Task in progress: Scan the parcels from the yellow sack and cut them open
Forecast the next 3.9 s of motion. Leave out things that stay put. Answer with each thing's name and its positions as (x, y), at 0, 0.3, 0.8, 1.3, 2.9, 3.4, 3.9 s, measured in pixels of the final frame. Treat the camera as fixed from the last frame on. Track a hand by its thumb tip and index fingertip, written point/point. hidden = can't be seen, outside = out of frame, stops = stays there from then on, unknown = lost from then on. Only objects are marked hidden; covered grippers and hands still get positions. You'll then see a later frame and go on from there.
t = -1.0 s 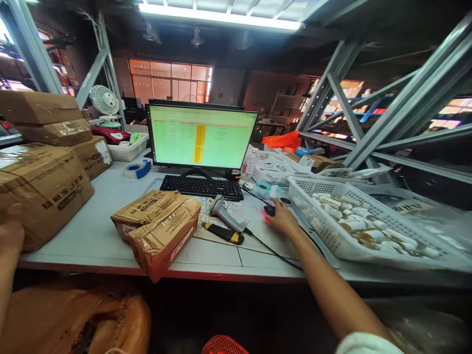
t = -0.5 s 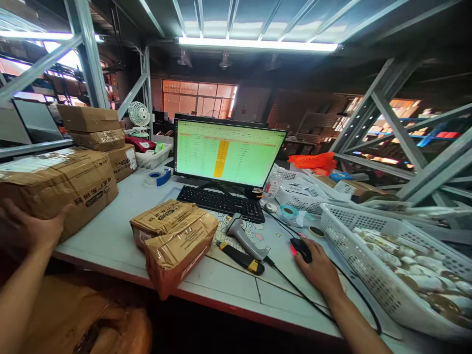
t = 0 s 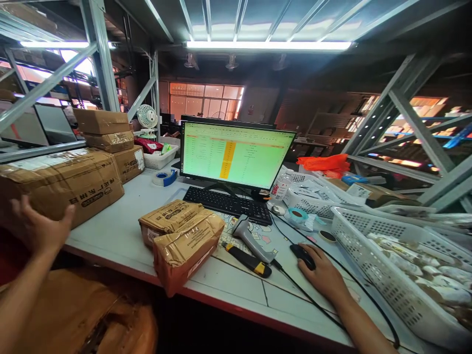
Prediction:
flat crumpled cardboard parcel: (167, 217) (167, 217) (165, 211) (133, 190) (102, 186) (90, 187) (93, 182)
small taped cardboard parcel: (190, 250) (190, 250) (182, 243) (154, 226) (105, 219) (106, 215) (110, 208)
black computer mouse: (303, 257) (302, 255) (296, 269) stops
left hand: (81, 209)/(27, 196) (153, 240)/(147, 215) (157, 243)/(159, 217) (120, 206)/(111, 187) (89, 220)/(76, 214) (94, 219)/(79, 217) (97, 214)/(79, 212)
right hand: (300, 257)/(297, 244) (292, 247)/(295, 231) (193, 250)/(194, 222) (161, 236)/(163, 210) (102, 169)/(104, 160) (75, 189)/(89, 175) (76, 161)/(93, 167)

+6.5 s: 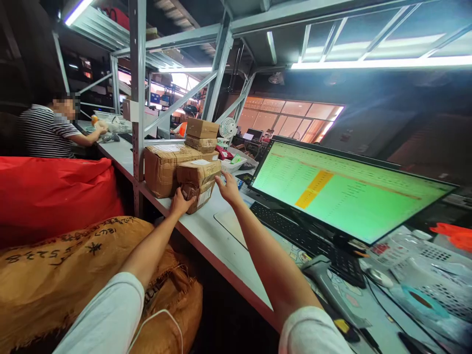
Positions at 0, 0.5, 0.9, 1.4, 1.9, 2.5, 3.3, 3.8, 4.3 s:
black computer mouse: (418, 345) (418, 345) outside outside outside (418, 352) outside stops
left hand: (194, 197)/(181, 187) (194, 201)/(177, 187) (241, 225)/(241, 224) (264, 220)/(264, 212) (264, 220)/(262, 214) (264, 221)/(261, 215) (269, 226)/(263, 212) stops
right hand: (215, 174)/(219, 171) (292, 227)/(292, 212) (418, 344)/(424, 334) (411, 352)/(406, 338) (409, 351)/(407, 340) (409, 352)/(410, 340) (281, 229)/(279, 223) (289, 228)/(285, 224) unknown

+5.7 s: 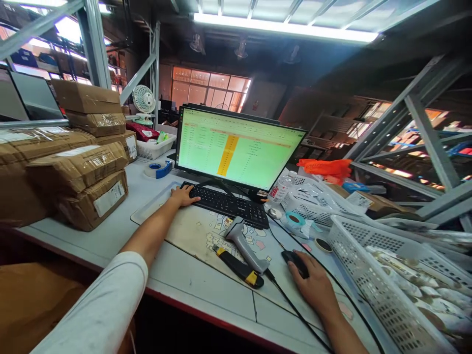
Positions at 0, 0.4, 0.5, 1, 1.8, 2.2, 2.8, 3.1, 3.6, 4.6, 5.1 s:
left hand: (201, 198)/(194, 186) (193, 204)/(188, 192) (192, 204)/(188, 192) (191, 202)/(187, 192) (189, 200)/(186, 193) (189, 200)/(187, 194) (188, 200)/(187, 194) (189, 201)/(187, 194) (188, 201)/(187, 194) (195, 197)/(195, 196) unknown

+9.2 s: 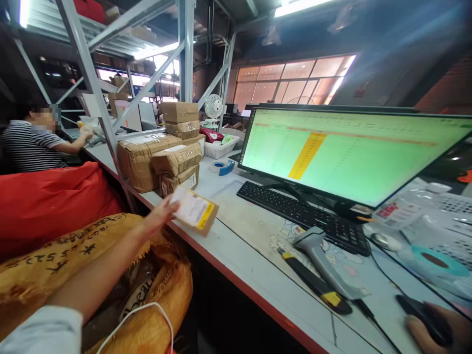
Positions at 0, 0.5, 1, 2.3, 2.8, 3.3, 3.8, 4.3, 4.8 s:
flat crumpled cardboard parcel: (178, 157) (178, 157) (178, 156) (101, 143) (113, 140) (127, 137) (142, 133) (168, 106) (157, 117)
small taped cardboard parcel: (181, 182) (181, 182) (178, 184) (184, 175) (160, 115) (147, 134) (142, 133) stops
small box with yellow and white label: (194, 210) (213, 213) stops
left hand: (182, 202)/(185, 195) (173, 177)/(161, 166) (175, 175)/(175, 148) (93, 167)/(80, 162) unknown

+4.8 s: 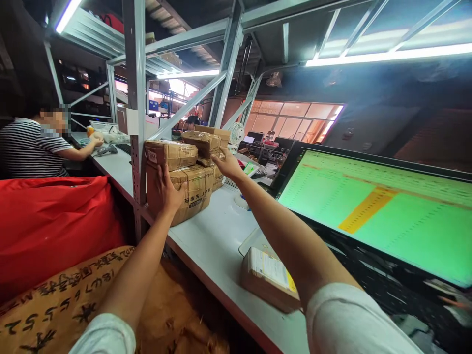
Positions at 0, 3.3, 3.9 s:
flat crumpled cardboard parcel: (202, 145) (419, 227) (419, 227)
small box with yellow and white label: (271, 278) (295, 293) (305, 304)
left hand: (184, 183)/(167, 164) (269, 288)/(242, 242) (276, 307)/(250, 249)
right hand: (209, 155)/(215, 145) outside outside

